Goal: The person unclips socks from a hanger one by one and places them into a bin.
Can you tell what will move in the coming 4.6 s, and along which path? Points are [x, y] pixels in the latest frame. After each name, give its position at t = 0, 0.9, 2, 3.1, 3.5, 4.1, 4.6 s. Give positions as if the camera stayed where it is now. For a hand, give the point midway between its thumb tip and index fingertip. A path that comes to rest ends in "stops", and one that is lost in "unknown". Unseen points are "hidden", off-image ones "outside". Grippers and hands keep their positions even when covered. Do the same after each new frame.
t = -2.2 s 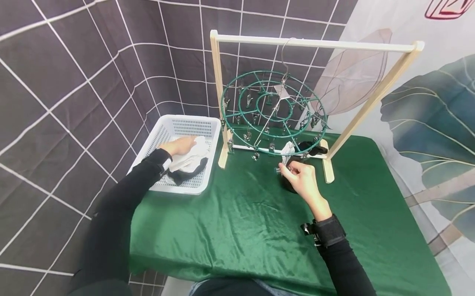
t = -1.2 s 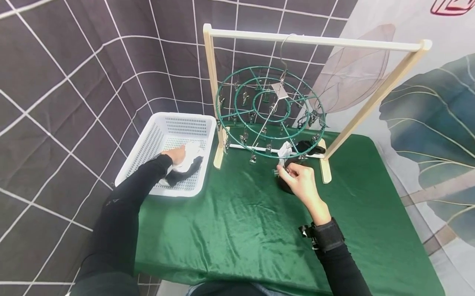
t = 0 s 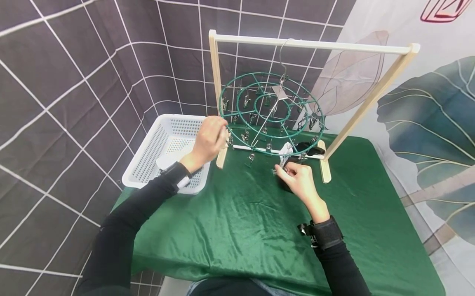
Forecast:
black sock: [286, 180] [286, 180] [284, 186] [267, 176] [267, 175] [266, 185] [265, 176]
left hand: [228, 125] [254, 144] [282, 156] [250, 137] [241, 154] [272, 176] [267, 177]
right hand: [288, 173] [312, 159] [303, 168] [290, 171] stops

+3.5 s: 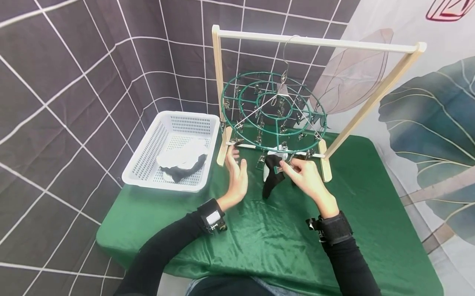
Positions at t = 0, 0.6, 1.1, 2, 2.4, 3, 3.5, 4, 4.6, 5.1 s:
black sock: [272, 174] [271, 185] [270, 176] [193, 144] [195, 145] [194, 145] [185, 143] stops
white sock: [272, 156] [272, 156] [272, 156] [272, 156] [272, 156] [272, 156] [272, 156] [272, 156] [272, 156] [273, 167]
left hand: [243, 153] [274, 175] [269, 176] [193, 142] [190, 144] [187, 146] [213, 129] [271, 145] [268, 145] [252, 136]
right hand: [294, 170] [294, 170] [295, 170] [301, 171] [300, 170] [300, 170] [301, 170] [302, 170] [297, 149] [289, 147]

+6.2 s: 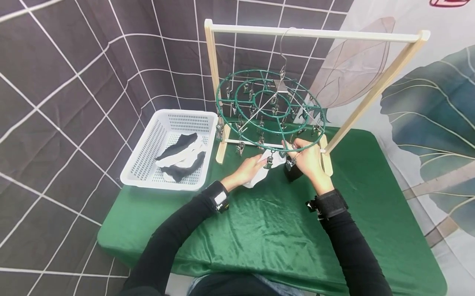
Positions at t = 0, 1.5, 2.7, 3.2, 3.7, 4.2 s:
white sock: [263, 168] [192, 146] [191, 148] [187, 150] stops
left hand: [269, 158] [197, 139] [192, 140] [210, 113] [277, 148] [275, 147]
right hand: [293, 148] [295, 148] [294, 149] [294, 150] [294, 150] [326, 155]

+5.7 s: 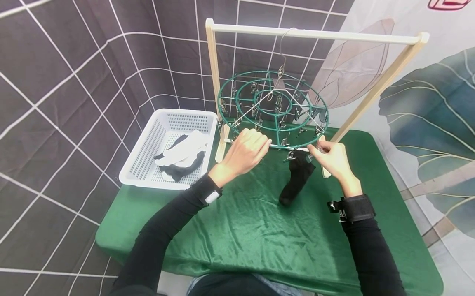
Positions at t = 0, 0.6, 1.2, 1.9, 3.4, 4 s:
black sock: [297, 177] [295, 168] [291, 170] [283, 166] [196, 140] [191, 139]
left hand: [269, 143] [229, 132] [279, 166] [279, 167] [198, 137] [188, 141]
right hand: [322, 152] [313, 156] [308, 156] [316, 156] stops

